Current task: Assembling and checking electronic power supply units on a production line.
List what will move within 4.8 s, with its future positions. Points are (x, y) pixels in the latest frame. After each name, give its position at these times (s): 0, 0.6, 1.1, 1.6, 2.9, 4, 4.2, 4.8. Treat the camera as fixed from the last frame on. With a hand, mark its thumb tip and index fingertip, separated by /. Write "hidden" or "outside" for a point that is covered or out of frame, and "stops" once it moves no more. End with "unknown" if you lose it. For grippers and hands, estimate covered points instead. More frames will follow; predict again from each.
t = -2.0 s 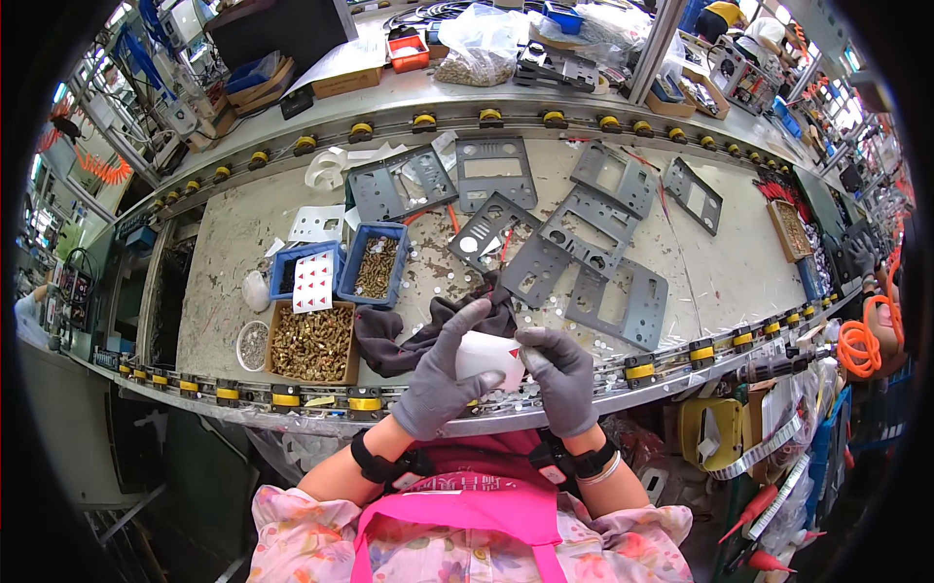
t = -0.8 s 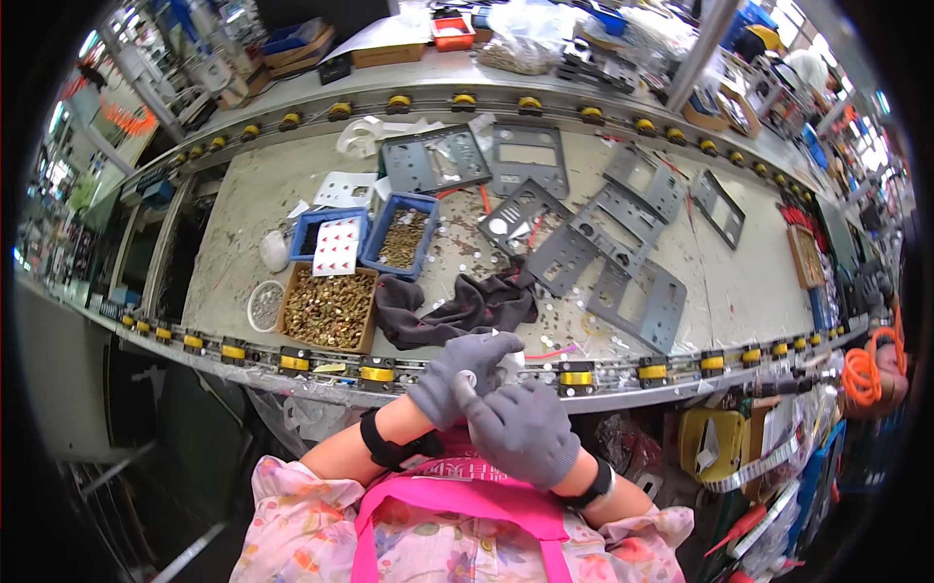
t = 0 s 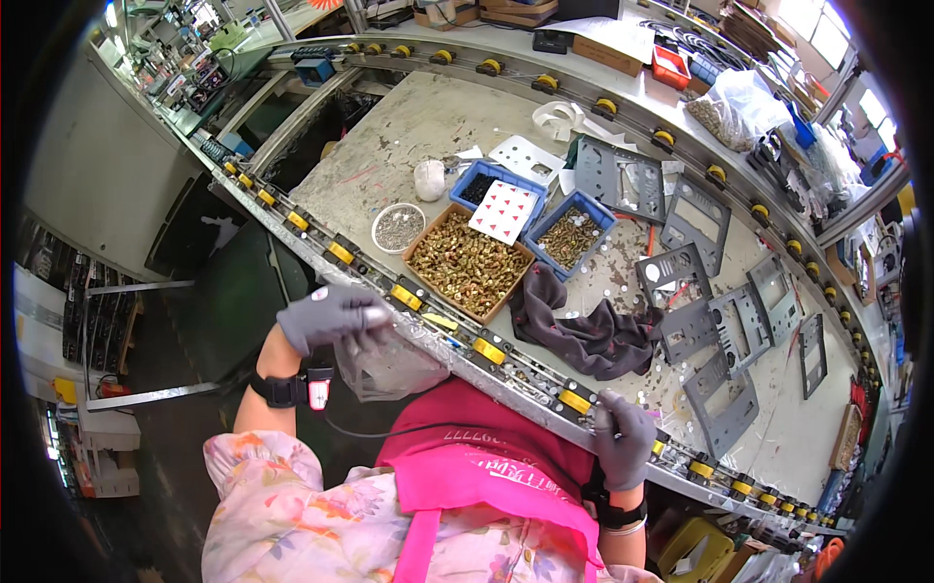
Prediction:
sheet of red triangle stickers: (507, 218) (503, 217) (485, 208) (596, 369) (591, 393) (624, 374) (631, 381) (656, 388)
left hand: (385, 313)/(391, 315) (500, 223)/(478, 191) (485, 203)/(477, 188) (588, 360)/(589, 341) (567, 369)/(574, 367) (565, 302)/(577, 252) (622, 378)/(641, 352) (644, 374)/(644, 364)
right hand: (607, 408)/(606, 397) (598, 411)/(602, 399) (595, 412)/(600, 400) (598, 392)/(629, 355) (628, 421)/(588, 361) (628, 398)/(650, 372) (629, 397)/(643, 372) (652, 400)/(657, 391)

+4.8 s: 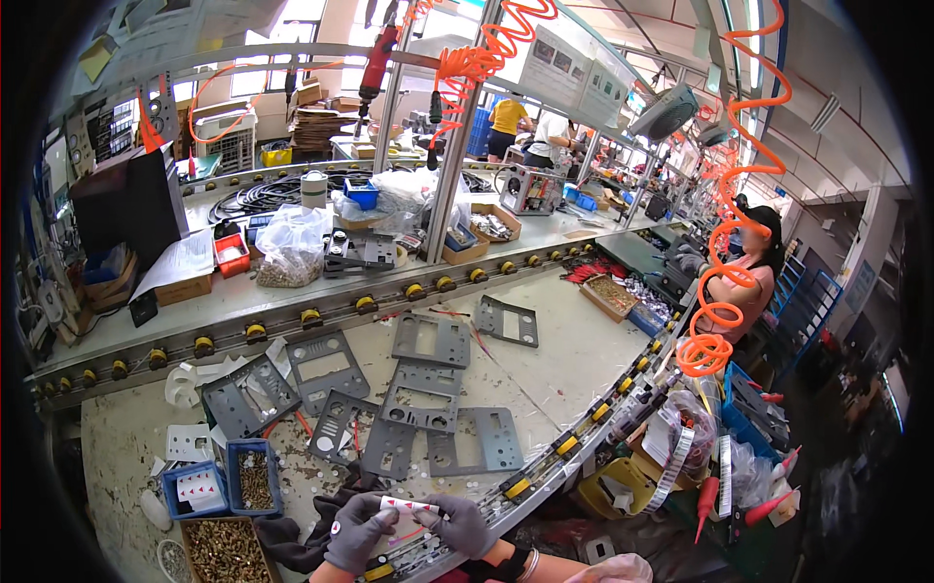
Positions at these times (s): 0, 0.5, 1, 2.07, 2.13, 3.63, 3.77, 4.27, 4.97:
left hand: (389, 511)/(384, 503) (392, 513)/(395, 512) (390, 511)/(391, 509) (380, 509)/(382, 507) (384, 511)/(384, 508) (398, 526)/(398, 517) (400, 527)/(399, 517) (392, 517)/(393, 515) (413, 529)/(412, 510)
right hand: (418, 514)/(417, 503) (414, 518)/(411, 514) (419, 513)/(417, 503) (411, 520)/(409, 495) (408, 518)/(407, 487) (416, 523)/(403, 497) (417, 523)/(402, 500) (417, 518)/(407, 495) (383, 535)/(357, 492)

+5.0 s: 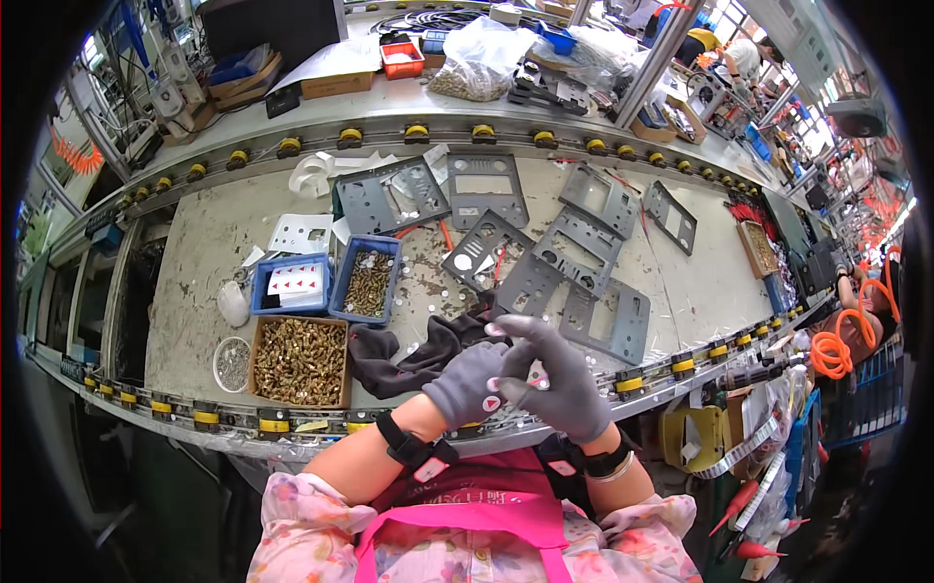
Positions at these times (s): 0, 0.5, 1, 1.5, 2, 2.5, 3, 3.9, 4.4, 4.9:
sheet of red triangle stickers: (534, 375) (541, 379) (549, 383) (550, 377) (541, 380) (537, 367) (428, 330) (298, 277) (294, 288) (294, 288)
left hand: (522, 388)/(531, 367) (526, 399)/(540, 383) (533, 383)/(535, 372) (529, 387)/(534, 376) (529, 387)/(532, 376) (530, 392)/(529, 361) (516, 374)/(518, 348) (291, 286)/(270, 286) (288, 293)/(275, 280) (435, 439)/(445, 403)
right hand: (504, 386)/(504, 326) (494, 386)/(482, 365) (550, 356)/(551, 335) (548, 384)/(554, 356) (542, 383)/(549, 375) (543, 392)/(551, 383) (495, 405)/(508, 381) (512, 414)/(509, 404) (482, 422)/(482, 407) (531, 395)/(531, 373)

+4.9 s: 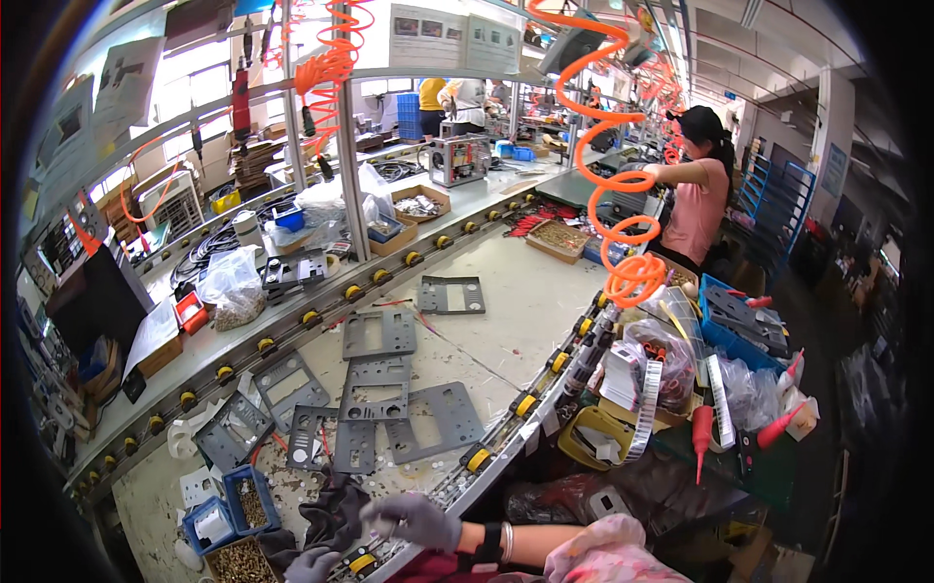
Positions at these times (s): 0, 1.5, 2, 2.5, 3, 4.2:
long barcode label strip: (648, 407) (648, 407) (648, 407) (648, 407) (648, 407) (665, 398)
left hand: (349, 582)/(336, 556) (385, 562)/(369, 544) (389, 563)/(373, 547) (388, 563)/(374, 549) (378, 562)/(370, 551) (392, 573)/(381, 553)
right hand: (378, 520)/(365, 507) (571, 175)/(597, 168) (576, 174)/(586, 175) (480, 436)/(464, 415) (689, 435)/(687, 423) (679, 356)/(681, 333)

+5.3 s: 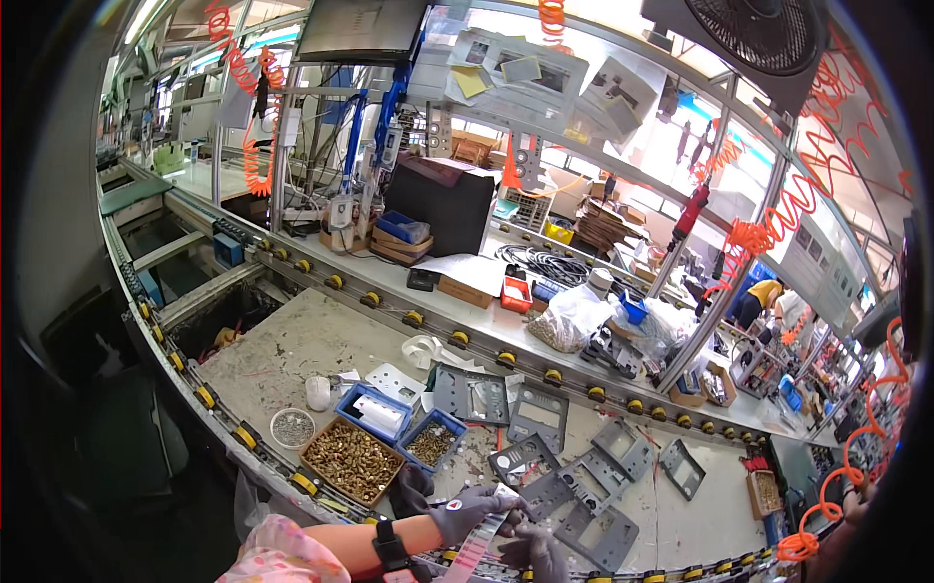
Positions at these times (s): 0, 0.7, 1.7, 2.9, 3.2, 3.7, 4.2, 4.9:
long barcode label strip: (479, 538) (519, 518) (537, 518) (509, 582) outside hidden hidden hidden
left hand: (516, 501)/(523, 506) (510, 499)/(524, 505) (525, 543)/(539, 503) outside outside outside outside outside
right hand: (538, 537)/(512, 537) (534, 527)/(523, 524) (504, 563)/(506, 563) (521, 534)/(516, 515) outside/(636, 562) unknown

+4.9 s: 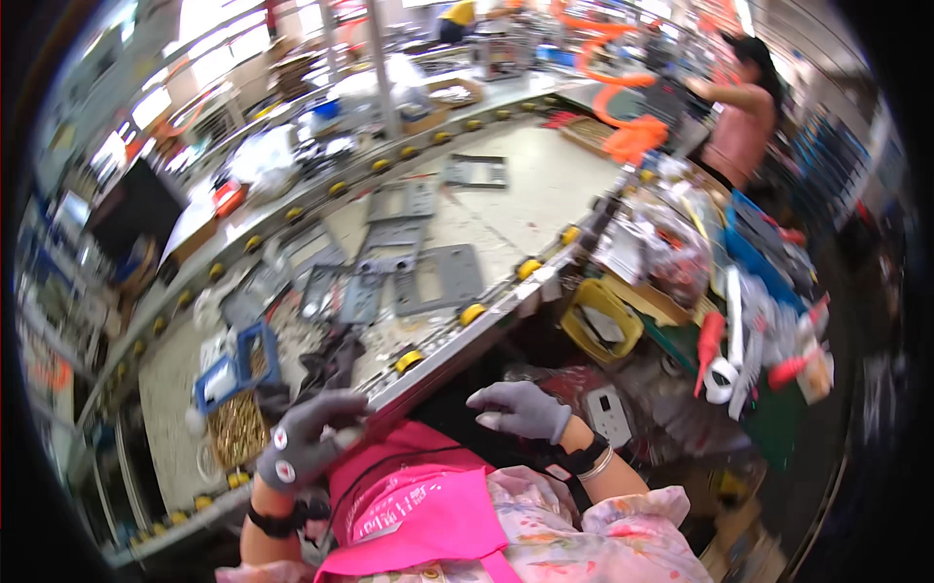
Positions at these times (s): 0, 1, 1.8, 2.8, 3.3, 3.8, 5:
gray metal panel with cutouts: (393, 245) (387, 256) (384, 262) (380, 285) (380, 283) (375, 286) (367, 280)
left hand: (356, 434)/(361, 401) (341, 351)/(343, 343) (335, 350)/(338, 344) (327, 348)/(330, 340) (336, 353)/(340, 342) (334, 354)/(331, 338) (345, 355)/(341, 342)
right hand: (483, 417)/(473, 399) (401, 295)/(397, 285) (397, 303)/(385, 280) (400, 369)/(399, 360) (386, 363)/(392, 331) (407, 357)/(404, 309) (405, 346)/(399, 309)

